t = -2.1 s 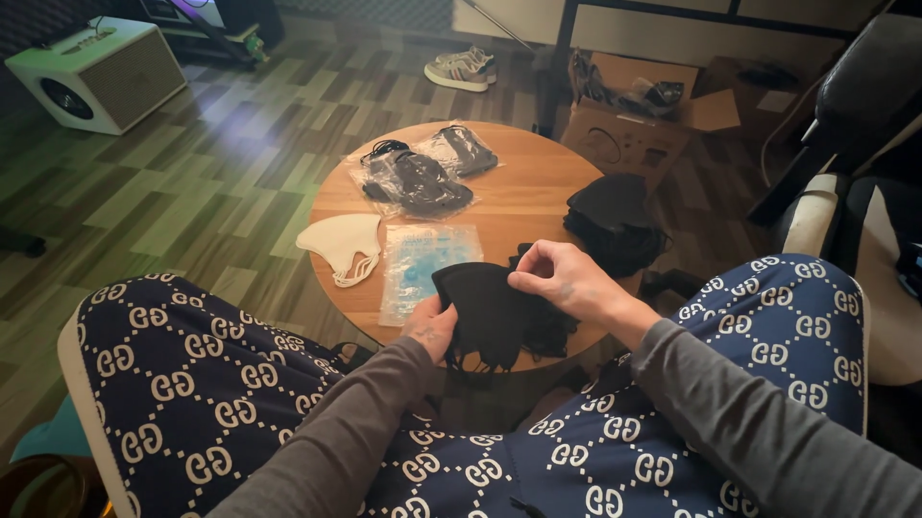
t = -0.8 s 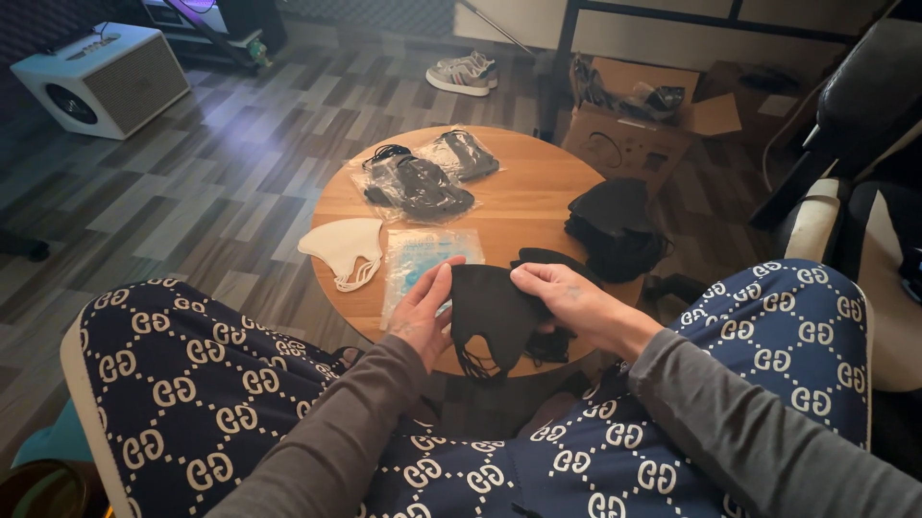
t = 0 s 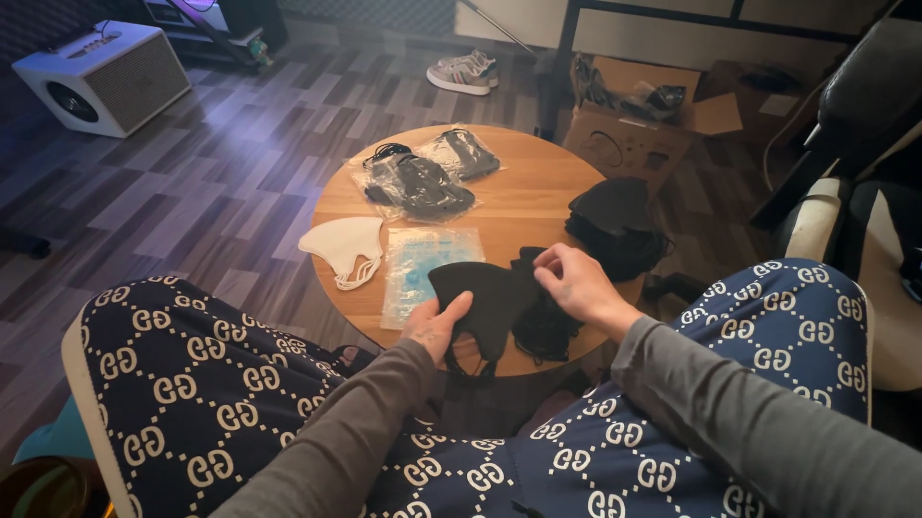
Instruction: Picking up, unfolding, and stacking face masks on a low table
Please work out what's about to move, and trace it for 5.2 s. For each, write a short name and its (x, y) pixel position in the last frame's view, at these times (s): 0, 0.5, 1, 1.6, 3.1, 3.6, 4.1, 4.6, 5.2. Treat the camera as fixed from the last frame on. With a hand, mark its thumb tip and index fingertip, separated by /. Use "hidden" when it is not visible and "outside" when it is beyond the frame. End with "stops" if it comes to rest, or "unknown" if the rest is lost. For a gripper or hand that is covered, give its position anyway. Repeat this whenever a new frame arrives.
black face mask: (547, 295) (547, 295) (548, 278) (561, 264) (494, 300) hidden hidden hidden hidden
left hand: (484, 294)/(472, 302) (473, 293)/(460, 301) (470, 294)/(456, 300) (469, 294)/(456, 303) (459, 256)/(481, 281) (448, 260)/(460, 251) (434, 254)/(461, 253) (498, 295)/(492, 299) (486, 296)/(469, 301)
right hand: (537, 272)/(537, 265) (553, 303)/(571, 261) (562, 293)/(581, 254) (584, 248)/(589, 237) (511, 278)/(522, 264) (513, 271)/(505, 279) (509, 276)/(500, 288) (518, 258)/(510, 271) (569, 293)/(577, 268)

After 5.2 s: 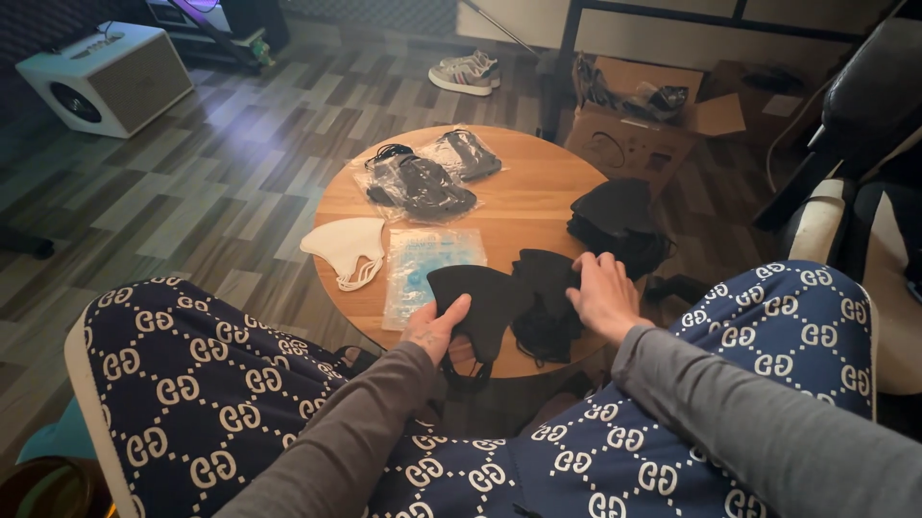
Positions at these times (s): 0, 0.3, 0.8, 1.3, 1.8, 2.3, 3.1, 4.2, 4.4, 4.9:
stack of black face masks: (481, 302) (480, 302) (479, 301) (474, 293) (466, 283) (477, 295) (493, 298) (487, 297) stops
black face mask: (549, 281) (549, 281) (552, 274) (560, 262) (533, 290) (488, 292) hidden hidden hidden hidden
left hand: (487, 296)/(470, 301) (483, 296)/(468, 302) (477, 292)/(464, 299) (472, 285)/(461, 293) (469, 279)/(458, 288) (484, 283)/(486, 298) (454, 258)/(458, 254) (492, 294)/(480, 297) (487, 296)/(474, 299) (488, 297)/(474, 301)
right hand: (571, 293)/(579, 269) (571, 297)/(587, 262) (572, 297)/(589, 263) (587, 252)/(584, 247) (554, 275)/(546, 272) (522, 280)/(532, 276) (515, 266)/(514, 279) (514, 259)/(510, 274) (542, 259)/(543, 270) (561, 300)/(578, 264)

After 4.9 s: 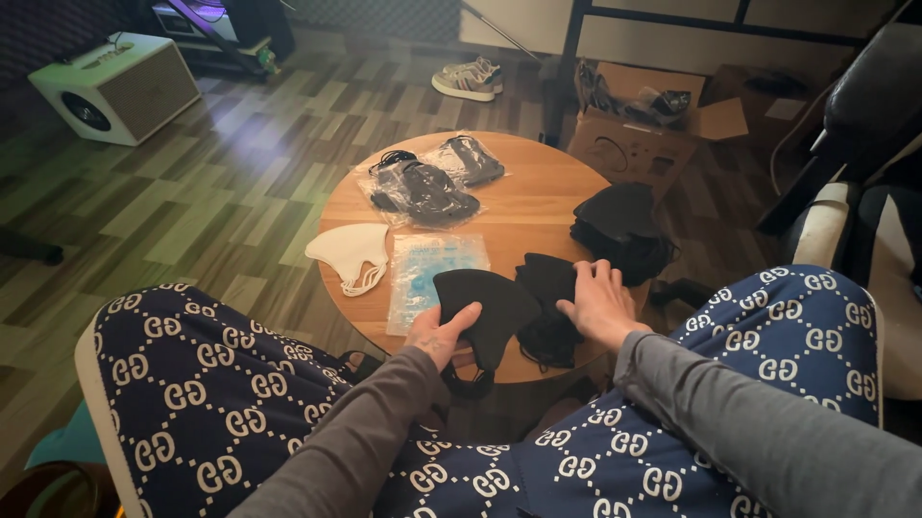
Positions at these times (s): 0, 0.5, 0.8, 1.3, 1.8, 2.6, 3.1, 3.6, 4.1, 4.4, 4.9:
stack of black face masks: (487, 307) (486, 307) (484, 307) (465, 299) (479, 308) (496, 310) (496, 307) (495, 305) (480, 310) stops
black face mask: (549, 283) (555, 284) (560, 280) (542, 310) (487, 305) hidden hidden hidden hidden hidden hidden
left hand: (490, 302)/(476, 306) (489, 303)/(475, 307) (486, 302)/(472, 306) (480, 297)/(462, 304) (491, 306)/(482, 313) (482, 272)/(481, 275) (452, 264)/(468, 257) (478, 270)/(496, 281) (482, 304)/(464, 308) stops
right hand: (564, 305)/(580, 269) (576, 290)/(591, 268) (582, 261)/(583, 252) (560, 278)/(553, 285) (512, 292)/(518, 281) (513, 277)/(510, 284) (510, 277)/(504, 297) (511, 270)/(504, 287) (542, 274)/(543, 271) (556, 305)/(569, 277) (571, 300)/(590, 270)

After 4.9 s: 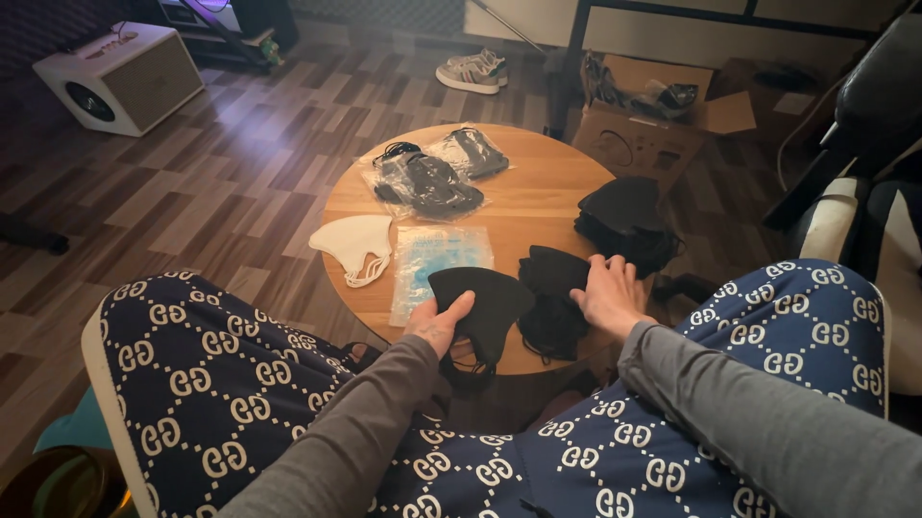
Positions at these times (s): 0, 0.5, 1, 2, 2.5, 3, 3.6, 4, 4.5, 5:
stack of black face masks: (483, 304) (481, 302) (477, 298) (487, 302) (497, 305) (501, 303) (496, 296) (478, 296) stops
black face mask: (556, 276) (560, 275) (568, 267) (496, 298) hidden hidden hidden hidden hidden hidden
left hand: (486, 292)/(469, 299) (476, 290)/(461, 297) (475, 290)/(457, 297) (478, 308)/(482, 298) (501, 279)/(491, 286) (457, 258)/(471, 251) (509, 275)/(502, 280) (486, 295)/(465, 298) (485, 294)/(466, 298) (474, 291)/(460, 299)
right hand: (575, 292)/(594, 263) (590, 277)/(602, 258) (608, 248)/(607, 239) (520, 278)/(529, 274) (511, 276)/(510, 278) (513, 273)/(507, 287) (501, 259)/(498, 270) (550, 268)/(551, 263) (571, 301)/(585, 265) (573, 301)/(591, 265)

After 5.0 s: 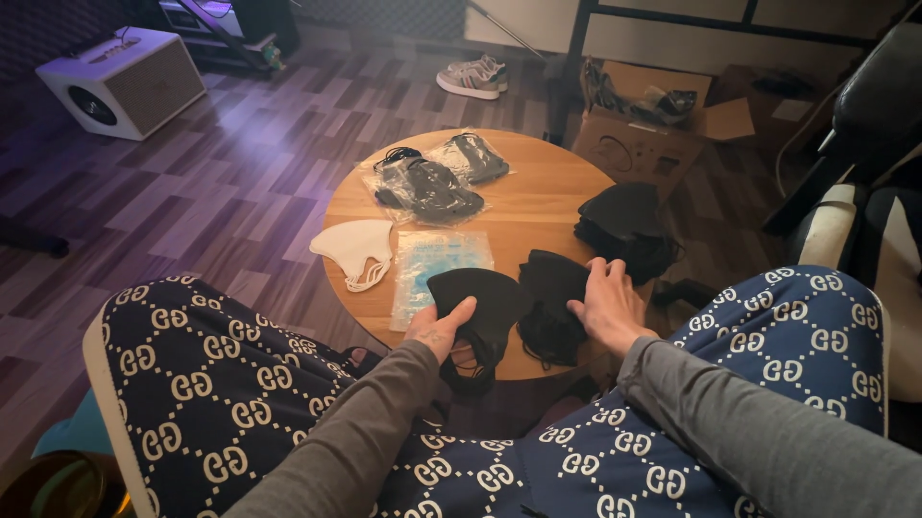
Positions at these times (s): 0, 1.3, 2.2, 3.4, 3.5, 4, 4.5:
black face mask: (556, 281) (490, 301) hidden hidden hidden hidden hidden
left hand: (476, 297)/(461, 304) (486, 304)/(478, 313) (495, 281)/(484, 293) (461, 259)/(481, 267) (474, 264)/(490, 276) (500, 299)/(490, 299) (480, 299)/(464, 303)
right hand: (574, 307)/(592, 271) (521, 285)/(527, 280) (514, 276)/(517, 278) (509, 271)/(509, 299) (510, 271)/(509, 296) (510, 269)/(510, 297) (561, 303)/(567, 276)

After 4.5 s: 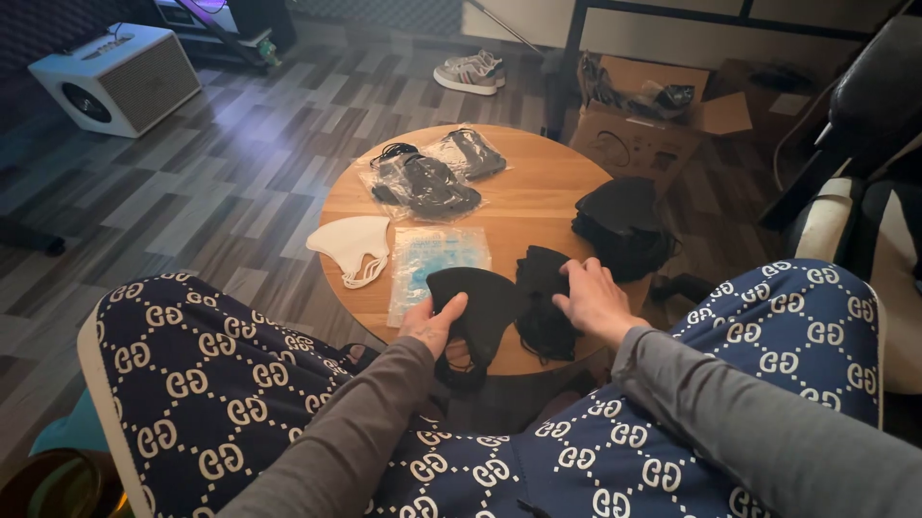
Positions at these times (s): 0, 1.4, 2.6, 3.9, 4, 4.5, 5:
black face mask: (546, 279) (561, 287) (494, 302) hidden hidden hidden hidden
left hand: (476, 296)/(461, 299) (464, 289)/(449, 293) (451, 244)/(472, 269) (439, 248)/(458, 241) (440, 248)/(460, 242) (506, 287)/(496, 293) (481, 301)/(463, 307)
right hand: (558, 299)/(564, 272) (585, 260)/(577, 261) (513, 281)/(522, 267) (504, 270)/(494, 288) (503, 271)/(494, 290) (503, 266)/(500, 277) (562, 303)/(567, 278)

